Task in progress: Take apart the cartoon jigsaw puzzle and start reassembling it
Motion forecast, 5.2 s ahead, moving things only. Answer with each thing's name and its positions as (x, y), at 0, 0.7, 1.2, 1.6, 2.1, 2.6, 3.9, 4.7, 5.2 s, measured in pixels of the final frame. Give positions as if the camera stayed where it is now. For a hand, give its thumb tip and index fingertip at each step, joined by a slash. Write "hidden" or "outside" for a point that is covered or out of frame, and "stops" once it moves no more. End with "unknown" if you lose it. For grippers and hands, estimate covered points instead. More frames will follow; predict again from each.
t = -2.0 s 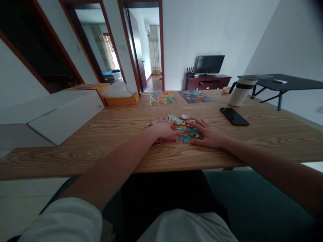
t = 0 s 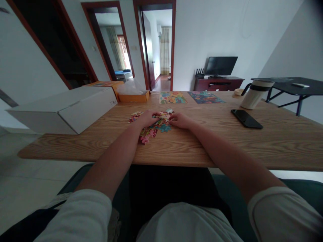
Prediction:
yellow patterned puzzle piece: hidden hidden hidden hidden hidden hidden (189, 107) (195, 111) (193, 118)
left hand: (160, 119)/(160, 116) (156, 119)/(157, 113) (156, 117)/(158, 115) (156, 110)/(156, 112) (150, 110)/(149, 110) (159, 116)/(158, 115) outside/(178, 224) unknown
right hand: (169, 122)/(169, 121) (168, 122)/(168, 122) (169, 122)/(169, 122) (169, 122)/(169, 123) (165, 124)/(165, 119) (165, 130)/(166, 124) (192, 108)/(195, 108) (196, 112)/(199, 110) (196, 117)/(197, 117)

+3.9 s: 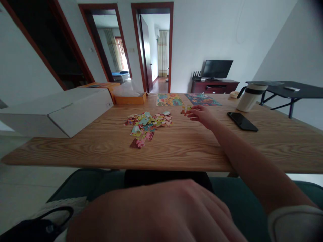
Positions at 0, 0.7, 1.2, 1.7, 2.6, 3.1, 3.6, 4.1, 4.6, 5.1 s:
pink and maroon corner puzzle piece: (138, 143) (138, 143) (138, 143) (138, 143) (138, 143) (138, 143) (142, 151) (177, 136) (178, 135) (176, 138)
pink and yellow edge puzzle piece: (149, 136) (149, 136) (149, 136) (149, 136) (149, 136) (149, 137) (165, 136) (183, 129) (188, 126) hidden
yellow patterned puzzle piece: (186, 110) (193, 114) (190, 121) (194, 118) (194, 121) (197, 119) stops
right hand: (189, 111)/(192, 111) (193, 115)/(196, 113) (193, 120)/(194, 120) (197, 115)/(197, 115) (194, 117)/(195, 114) (152, 140)/(154, 138) (169, 138)/(162, 134) (189, 129)/(186, 129) (191, 126)/(186, 126) (179, 139)/(172, 136)

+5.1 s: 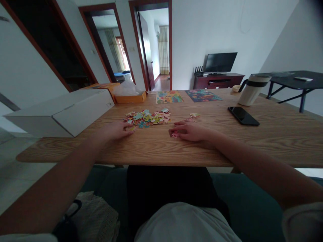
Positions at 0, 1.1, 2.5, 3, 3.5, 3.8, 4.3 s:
pink and yellow edge puzzle piece: hidden hidden (188, 121) (189, 121) (188, 120) (187, 126) (185, 133)
light green puzzle piece: (130, 129) (174, 123) (171, 129) (171, 128) (172, 131) (169, 129) (169, 129)
left hand: (133, 131)/(133, 128) (175, 120)/(176, 112) (178, 133)/(180, 129) (178, 133)/(178, 129) (177, 143)/(180, 131) (175, 139)/(176, 129) (176, 139)/(177, 130)
right hand: (176, 135)/(170, 132) (182, 125)/(178, 125) (186, 120)/(185, 121) (191, 117)/(189, 117) (191, 123)/(187, 117) (188, 127)/(185, 122) (185, 135)/(187, 131)

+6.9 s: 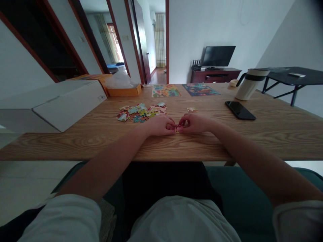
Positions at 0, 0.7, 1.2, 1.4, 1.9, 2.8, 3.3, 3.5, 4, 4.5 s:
pink and maroon corner puzzle piece: (172, 128) (171, 129) (170, 129) (170, 129) (170, 129) (164, 134) (164, 134) (169, 134) (165, 132) (163, 129)
pink and yellow edge puzzle piece: (180, 128) (180, 122) (178, 127) (177, 129) (177, 129) (177, 133) (177, 133) (177, 134) (173, 130) (171, 128)
yellow patterned puzzle piece: (191, 109) (191, 109) (191, 109) (191, 109) (191, 109) (191, 110) (186, 111) (184, 111) (180, 115) (179, 120)
left hand: (175, 132)/(174, 131) (175, 130)/(173, 123) (174, 130)/(172, 123) (173, 130)/(173, 123) (173, 130)/(172, 123) (155, 116)/(153, 111) (166, 126)/(166, 115) (175, 140)/(177, 128) (168, 136)/(170, 126) (167, 134)/(168, 125)
right hand: (179, 131)/(180, 128) (181, 119)/(180, 122) (180, 128)/(180, 127) (179, 133)/(176, 131) (182, 132)/(176, 133) (195, 110)/(194, 108) (188, 116)/(188, 112) (185, 116)/(185, 111) (181, 117)/(181, 116) (182, 126)/(177, 121)

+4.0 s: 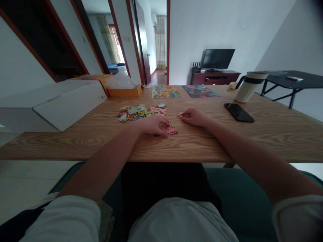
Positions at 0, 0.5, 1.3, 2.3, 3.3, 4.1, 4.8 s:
pink and maroon corner puzzle piece: (165, 132) (163, 130) (164, 130) (166, 130) (167, 133) (158, 133) (158, 133)
yellow patterned puzzle piece: (180, 116) (179, 121) (178, 126) (179, 128) (182, 126) (191, 117) (190, 117)
left hand: (168, 137)/(169, 127) (166, 135)/(168, 126) (166, 135)/(168, 126) (169, 135)/(172, 128) (170, 136)/(170, 134) (154, 119)/(153, 108) (146, 98)/(144, 98)
right hand: (180, 118)/(181, 117) (182, 127)/(177, 122) (180, 130)/(178, 126) (179, 124)/(179, 124) (184, 130)/(184, 124) (192, 119)/(192, 117) (192, 118)/(192, 117)

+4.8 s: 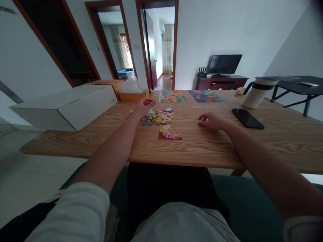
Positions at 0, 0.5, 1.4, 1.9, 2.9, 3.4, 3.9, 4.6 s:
pile of colorful puzzle pieces: (154, 118) (154, 118) (154, 118) (154, 118) (150, 117) (147, 115) hidden hidden
left hand: (155, 102)/(153, 102) (130, 113)/(126, 111) (135, 114)/(132, 105) (124, 116)/(122, 108) (154, 114)/(152, 112) (161, 120)/(160, 119) unknown

